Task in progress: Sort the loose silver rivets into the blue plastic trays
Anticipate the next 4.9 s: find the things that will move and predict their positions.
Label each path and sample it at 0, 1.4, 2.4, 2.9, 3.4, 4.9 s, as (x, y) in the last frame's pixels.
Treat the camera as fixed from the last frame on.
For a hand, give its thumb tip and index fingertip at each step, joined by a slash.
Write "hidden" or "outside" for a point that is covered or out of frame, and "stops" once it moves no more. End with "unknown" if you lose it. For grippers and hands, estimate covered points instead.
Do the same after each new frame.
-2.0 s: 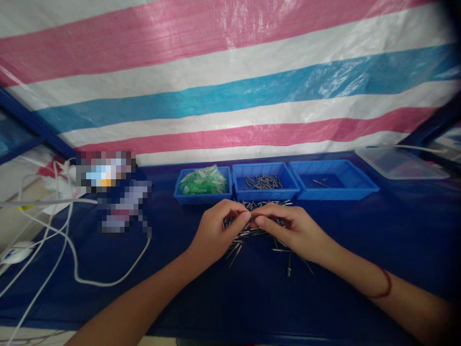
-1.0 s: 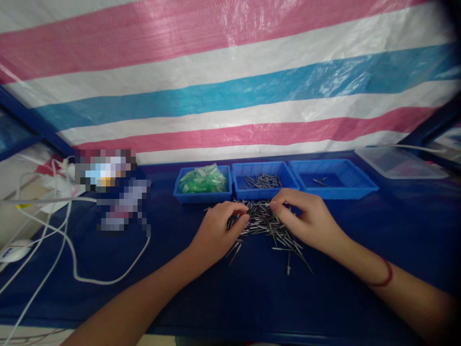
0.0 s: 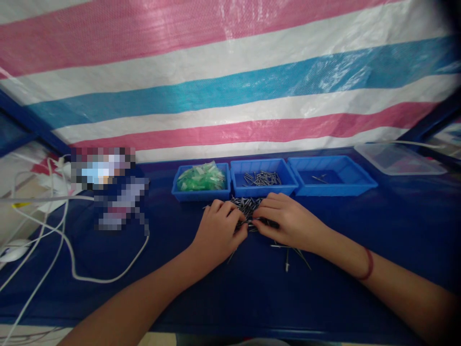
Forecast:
silver rivet: (250, 222) (252, 208) hidden hidden hidden hidden
silver rivet: hidden hidden hidden (250, 216) (254, 211) (295, 171)
left hand: (245, 225)/(244, 223) (251, 214)/(252, 213) (252, 229)/(250, 227) (248, 217)/(248, 218) (249, 217)/(249, 219) (248, 227)/(244, 225)
right hand: (257, 222)/(261, 225) (259, 210)/(255, 210) (276, 193)/(275, 192) (254, 222)/(248, 220) (258, 209)/(260, 211) (299, 171)/(299, 174)

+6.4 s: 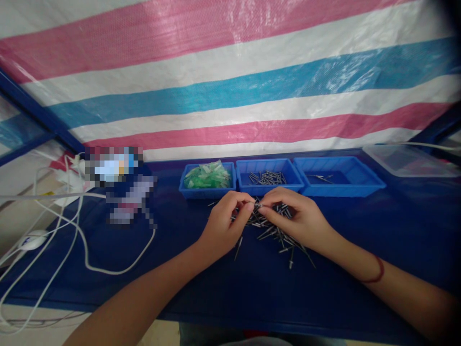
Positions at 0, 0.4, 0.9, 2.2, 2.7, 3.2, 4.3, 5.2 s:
silver rivet: (257, 205) (290, 172) hidden hidden hidden hidden hidden hidden
silver rivet: hidden hidden hidden (258, 212) (310, 160) hidden hidden hidden
left hand: (252, 207)/(255, 206) (258, 218)/(260, 208) (255, 223)/(255, 221) (264, 218)/(258, 217) (256, 215)/(255, 202) (248, 212)/(251, 205) (258, 213)/(259, 220) (250, 207)/(255, 204)
right hand: (263, 212)/(262, 211) (301, 174)/(300, 177) (294, 180)/(291, 177) (265, 215)/(260, 216) (320, 162)/(319, 166) (265, 230)/(262, 221) (263, 211)/(259, 207) (260, 212)/(259, 213)

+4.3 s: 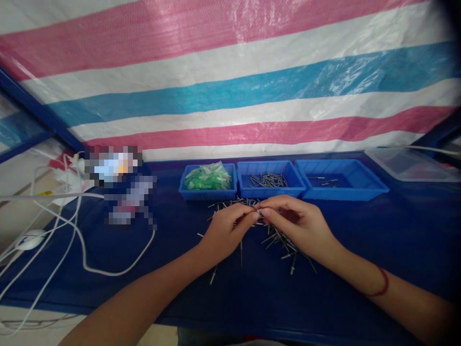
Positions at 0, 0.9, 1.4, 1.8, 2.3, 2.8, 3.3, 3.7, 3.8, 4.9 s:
silver rivet: (258, 210) (258, 211) (312, 165) hidden hidden hidden hidden hidden hidden hidden
left hand: (259, 217)/(260, 223) (252, 210)/(257, 207) (260, 225)/(262, 218) (260, 240)/(259, 229) (252, 224)/(250, 224) (249, 222)/(246, 220) (251, 218)/(249, 218) (250, 214)/(251, 209) (251, 213)/(251, 210) (251, 216)/(253, 214)
right hand: (265, 214)/(260, 210) (262, 215)/(260, 216) (321, 169)/(317, 170) (312, 171)/(312, 163) (272, 209)/(267, 208) (261, 224)/(255, 223) (260, 222)/(258, 223) (263, 214)/(260, 216) (262, 215)/(260, 217) (269, 211)/(268, 214)

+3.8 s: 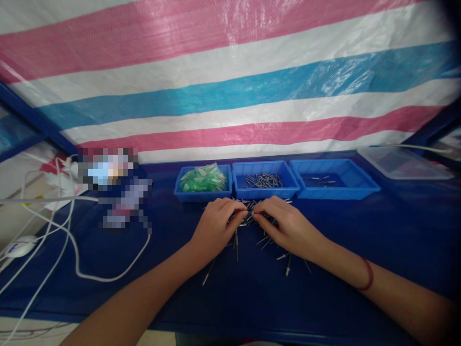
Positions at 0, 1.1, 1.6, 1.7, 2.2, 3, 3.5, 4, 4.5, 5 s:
silver rivet: hidden hidden hidden hidden hidden (251, 216) (255, 209) (266, 201) hidden hidden
left hand: (246, 215)/(246, 212) (246, 218)/(248, 216) (239, 221)/(241, 220) (240, 224)/(240, 220) (243, 220)/(243, 219) (251, 216)/(248, 213) (250, 212)/(252, 209) (255, 226)/(257, 204) (221, 289)/(228, 239) (253, 288)/(255, 231)
right hand: (257, 217)/(255, 219) (263, 213)/(262, 216) (324, 161)/(321, 152) (319, 163)/(316, 155) (268, 208)/(260, 200) (253, 222)/(250, 225) (260, 214)/(259, 213) (277, 201)/(278, 203) (310, 169)/(310, 164) (289, 274)/(288, 238)

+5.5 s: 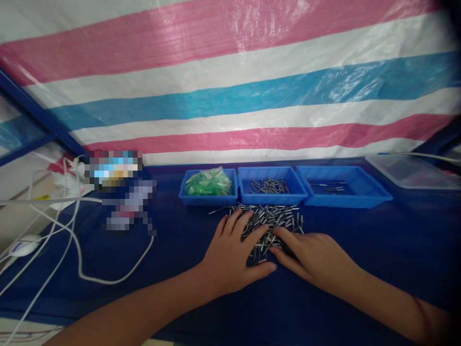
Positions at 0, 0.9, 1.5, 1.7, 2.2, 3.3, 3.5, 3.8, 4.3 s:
pile of silver rivets: (267, 226) (262, 215) stops
left hand: (276, 270)/(268, 227) (267, 249)/(264, 216) (264, 249)/(270, 222) (264, 250)/(270, 222) (263, 242)/(265, 226) (267, 240)/(267, 228) (266, 236)/(264, 232) (262, 231)/(263, 232) (262, 229)/(263, 228)
right hand: (275, 248)/(275, 238) (265, 231)/(262, 226) (270, 228)/(263, 220) (271, 227)/(263, 219) (269, 231)/(260, 223) (277, 230)/(271, 226) (276, 231)/(271, 228) (274, 230)/(266, 224) (270, 232)/(260, 230)

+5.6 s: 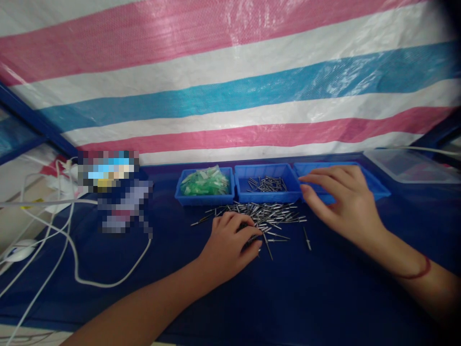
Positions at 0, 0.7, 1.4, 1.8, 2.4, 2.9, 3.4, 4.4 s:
silver rivet: hidden hidden (262, 231) (263, 224) (262, 223) (287, 201) hidden hidden
left hand: (259, 244)/(263, 237) (254, 235)/(259, 233) (255, 230)/(257, 231) (258, 227)/(260, 225) (256, 225)/(258, 224) (257, 225)/(259, 215) (231, 260)/(221, 254) (209, 253)/(206, 254)
right hand: (304, 190)/(300, 183) (279, 225)/(274, 223) (266, 239)/(262, 232) (272, 230)/(265, 226) (269, 229)/(263, 229) (288, 206)/(284, 203) (317, 179)/(313, 173) (263, 242)/(251, 239)

